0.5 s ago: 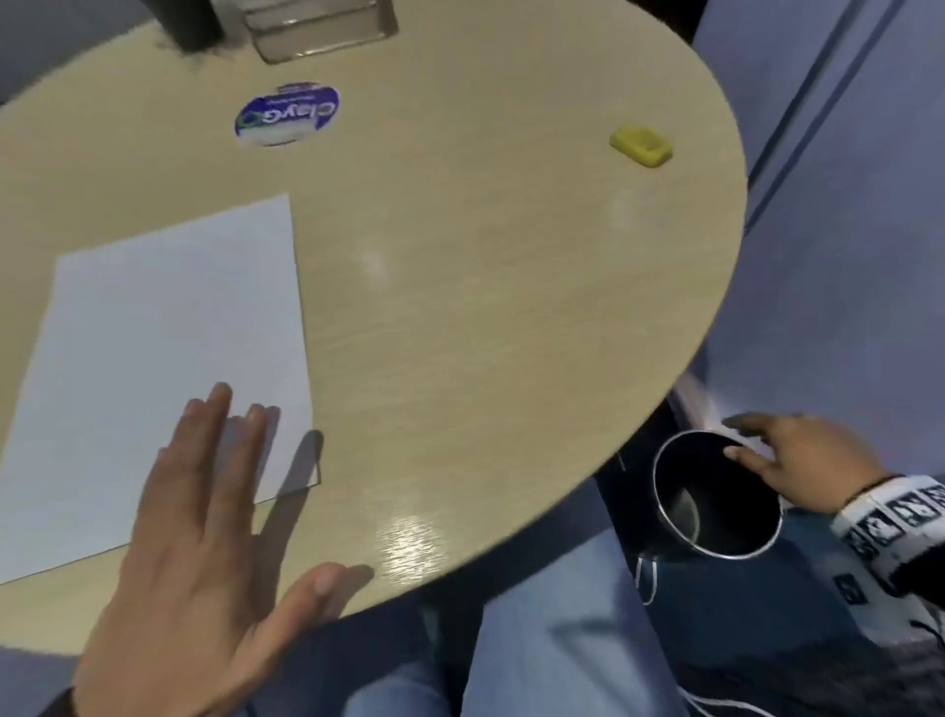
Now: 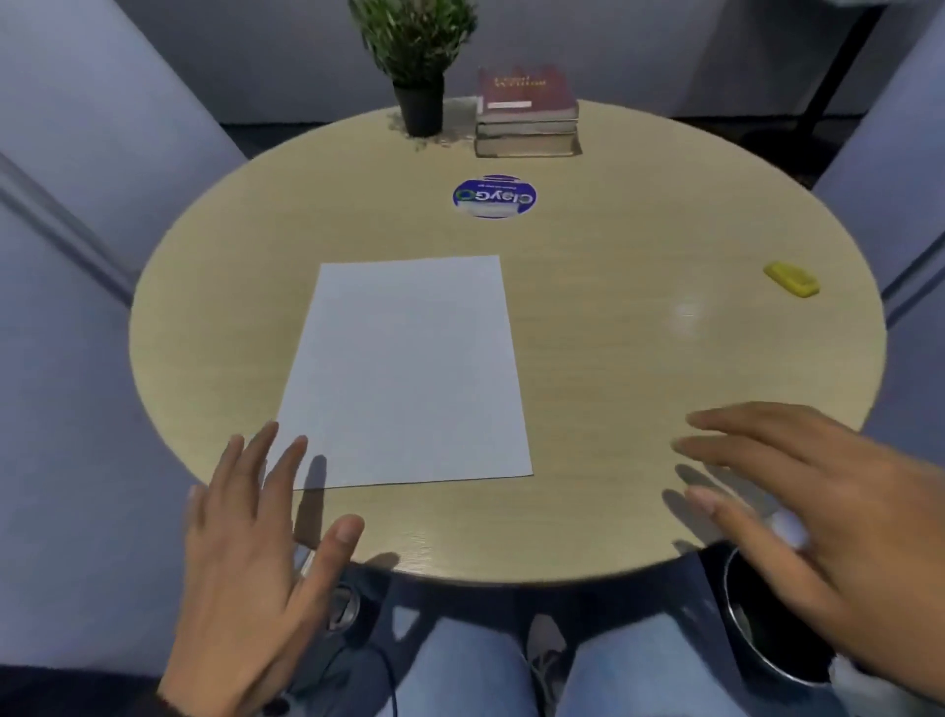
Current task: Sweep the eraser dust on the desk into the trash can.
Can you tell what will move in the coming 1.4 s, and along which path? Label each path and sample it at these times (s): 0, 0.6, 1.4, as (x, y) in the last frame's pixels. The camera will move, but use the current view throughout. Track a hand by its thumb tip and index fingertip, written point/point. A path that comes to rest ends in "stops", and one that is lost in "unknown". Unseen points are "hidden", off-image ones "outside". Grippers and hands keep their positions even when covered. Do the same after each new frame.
left hand: (347, 510)/(311, 445) (414, 541)/(360, 481) (525, 534)/(450, 451)
right hand: (700, 495)/(672, 458) (529, 551)/(530, 457) (655, 556)/(626, 450)

